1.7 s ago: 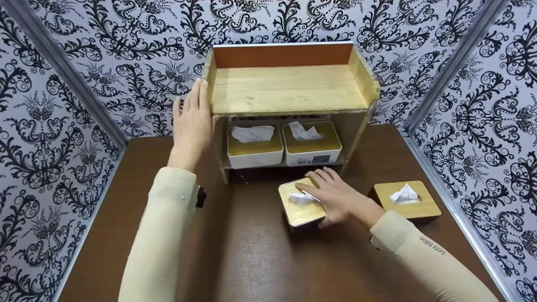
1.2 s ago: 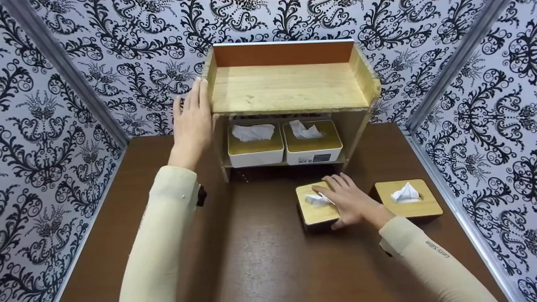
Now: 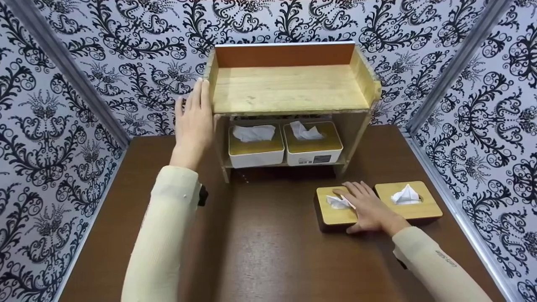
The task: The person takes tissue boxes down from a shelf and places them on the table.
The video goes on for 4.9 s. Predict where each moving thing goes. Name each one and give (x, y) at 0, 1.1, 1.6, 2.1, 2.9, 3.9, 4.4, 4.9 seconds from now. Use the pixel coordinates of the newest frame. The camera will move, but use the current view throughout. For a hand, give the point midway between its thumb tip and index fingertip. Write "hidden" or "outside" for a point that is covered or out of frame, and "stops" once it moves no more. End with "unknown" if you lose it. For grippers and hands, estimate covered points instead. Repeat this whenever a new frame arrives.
right hand: (341, 213) (347, 214) (347, 215) (342, 206) (326, 193) (314, 158) (309, 146) (305, 142)

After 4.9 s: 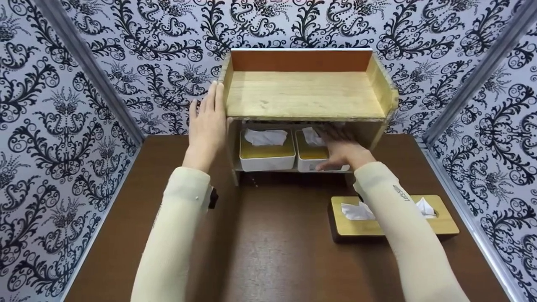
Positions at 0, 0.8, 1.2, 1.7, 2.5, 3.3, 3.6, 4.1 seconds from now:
white tissue box with wooden lid: (323, 148) (323, 148) (323, 148) (323, 148) (324, 149) (324, 153) (326, 157) (331, 166)
right hand: (317, 149) (309, 152) (308, 153) (307, 155) (308, 155) (307, 161) (312, 162) (318, 172)

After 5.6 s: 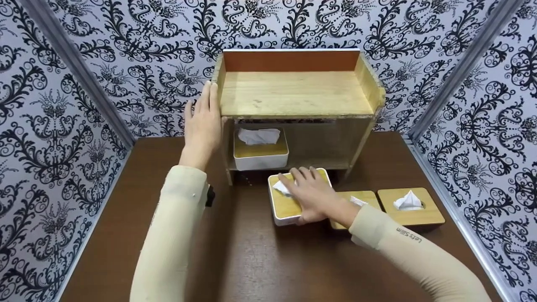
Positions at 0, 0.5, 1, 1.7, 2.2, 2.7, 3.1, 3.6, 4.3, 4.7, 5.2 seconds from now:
white tissue box with wooden lid: (300, 195) (293, 204) (293, 210) (293, 214) stops
right hand: (289, 200) (280, 208) (280, 215) (281, 219) (282, 219) (280, 219) (281, 220) (281, 221) (284, 201) (286, 190) (284, 175)

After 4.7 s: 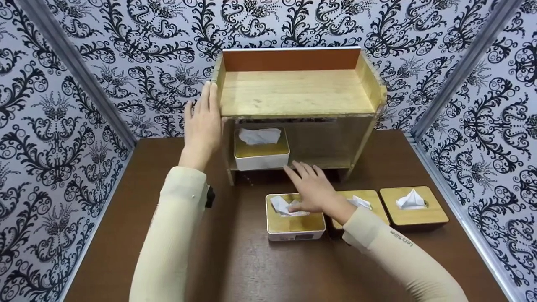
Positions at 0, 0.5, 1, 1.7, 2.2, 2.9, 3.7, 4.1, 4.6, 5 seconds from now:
white tissue box with wooden lid: (261, 146) (261, 146) (261, 146) (261, 146) (261, 146) (260, 146) (261, 146) (262, 147) (267, 148) (272, 153)
right hand: (287, 190) (285, 175) (275, 159) (267, 147) (259, 151) (253, 151) (253, 151) (252, 153) (258, 154) (265, 158)

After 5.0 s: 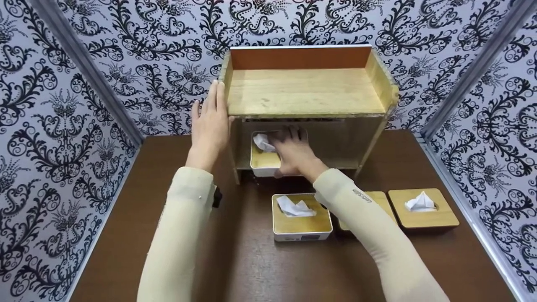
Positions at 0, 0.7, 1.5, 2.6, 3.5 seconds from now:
white tissue box with wooden lid: (279, 153) (278, 169) (268, 187) (249, 203) (234, 214)
right hand: (272, 158) (272, 174) (261, 192) (243, 208) (229, 220)

